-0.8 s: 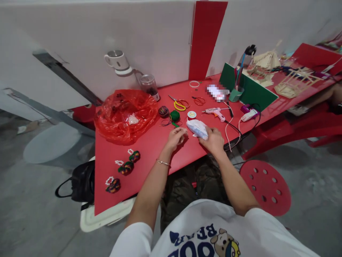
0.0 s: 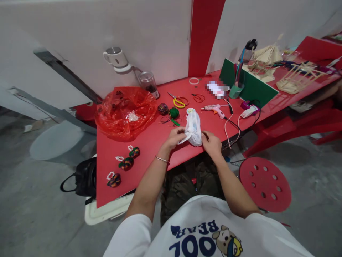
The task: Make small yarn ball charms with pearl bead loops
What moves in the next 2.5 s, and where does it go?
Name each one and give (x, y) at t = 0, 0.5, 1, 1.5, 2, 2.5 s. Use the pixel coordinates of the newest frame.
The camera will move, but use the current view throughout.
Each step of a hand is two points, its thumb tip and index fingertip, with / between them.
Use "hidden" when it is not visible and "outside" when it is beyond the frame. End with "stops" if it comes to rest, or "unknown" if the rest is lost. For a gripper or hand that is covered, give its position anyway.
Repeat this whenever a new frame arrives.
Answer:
left hand: (189, 136)/(188, 132) (188, 135)/(186, 132) (189, 133)/(187, 125) (184, 130)/(184, 131) (176, 127)/(180, 126) (174, 125)/(178, 125)
right hand: (202, 133)/(200, 134) (195, 138)/(191, 138) (189, 128)/(187, 129) (197, 125)/(193, 121) (200, 129)/(197, 127) (202, 125)/(200, 124)

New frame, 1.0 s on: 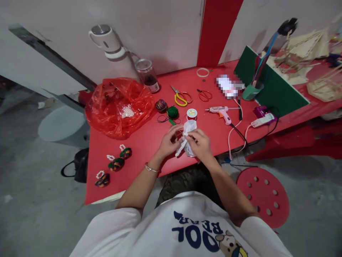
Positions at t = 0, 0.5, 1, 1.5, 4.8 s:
left hand: (186, 141)/(185, 130) (181, 135)/(181, 137) (173, 131)/(177, 131) (170, 130)/(175, 130) (187, 144)/(188, 141)
right hand: (186, 136)/(185, 136) (194, 136)/(192, 130) (199, 138)/(197, 134) (201, 136)/(199, 132) unknown

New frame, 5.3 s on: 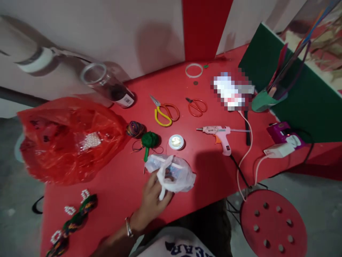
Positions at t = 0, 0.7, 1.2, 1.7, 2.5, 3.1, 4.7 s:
white plastic bag: (172, 173) (182, 178) (202, 174) (191, 187) (194, 198) stops
spool of red thread: (176, 143) (176, 143) (179, 143) (156, 161) (132, 176) (121, 173) (120, 164)
left hand: (170, 185)/(173, 181) (178, 200)/(183, 193) (179, 151)/(173, 134) (150, 160)/(156, 150) (131, 186)/(129, 169) (111, 185)/(115, 170) (131, 183)/(121, 167)

